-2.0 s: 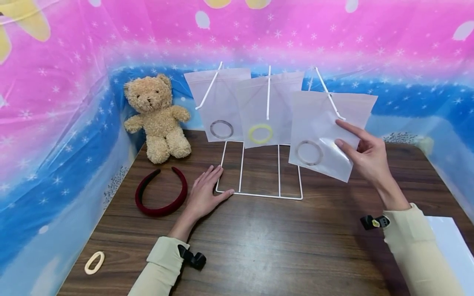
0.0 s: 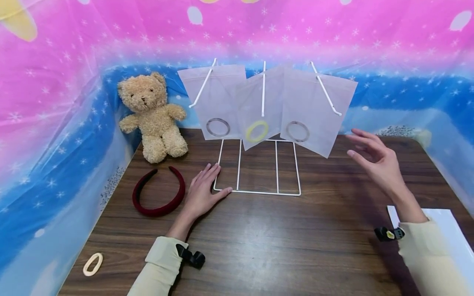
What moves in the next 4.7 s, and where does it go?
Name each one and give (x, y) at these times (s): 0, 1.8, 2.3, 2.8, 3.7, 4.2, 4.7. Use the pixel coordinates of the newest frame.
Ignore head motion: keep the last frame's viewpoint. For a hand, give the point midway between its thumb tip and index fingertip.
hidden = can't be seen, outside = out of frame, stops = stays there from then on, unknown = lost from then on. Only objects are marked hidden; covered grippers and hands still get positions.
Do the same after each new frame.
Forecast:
translucent zip pouch with a brownish bracelet: (449, 245) hidden hidden (442, 253) (420, 248) (416, 243) (400, 224)

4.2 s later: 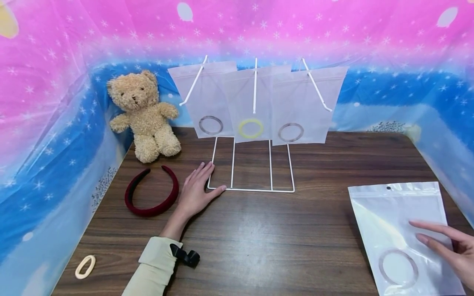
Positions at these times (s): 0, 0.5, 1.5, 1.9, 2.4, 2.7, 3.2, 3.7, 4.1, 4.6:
translucent zip pouch with a brownish bracelet: (405, 236) (390, 219) (336, 190) (281, 180) (236, 161) (213, 150) (199, 148) (200, 146) stops
right hand: (404, 224) (395, 213) (341, 191) (291, 182) (246, 165) (224, 155) (210, 151) (209, 147) (211, 142) (210, 141)

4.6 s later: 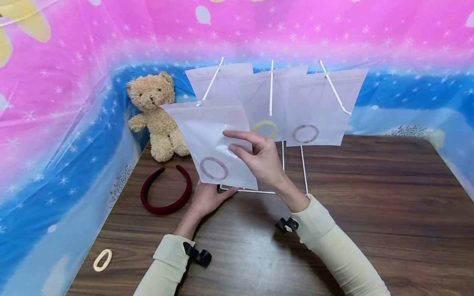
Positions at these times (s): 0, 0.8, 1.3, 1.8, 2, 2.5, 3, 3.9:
translucent zip pouch with a brownish bracelet: (216, 143) (217, 142) (222, 131) (227, 118) (227, 116) (225, 113) stops
right hand: (225, 142) (226, 137) (228, 129) (232, 119) (231, 117) (231, 118) (231, 121) (258, 147)

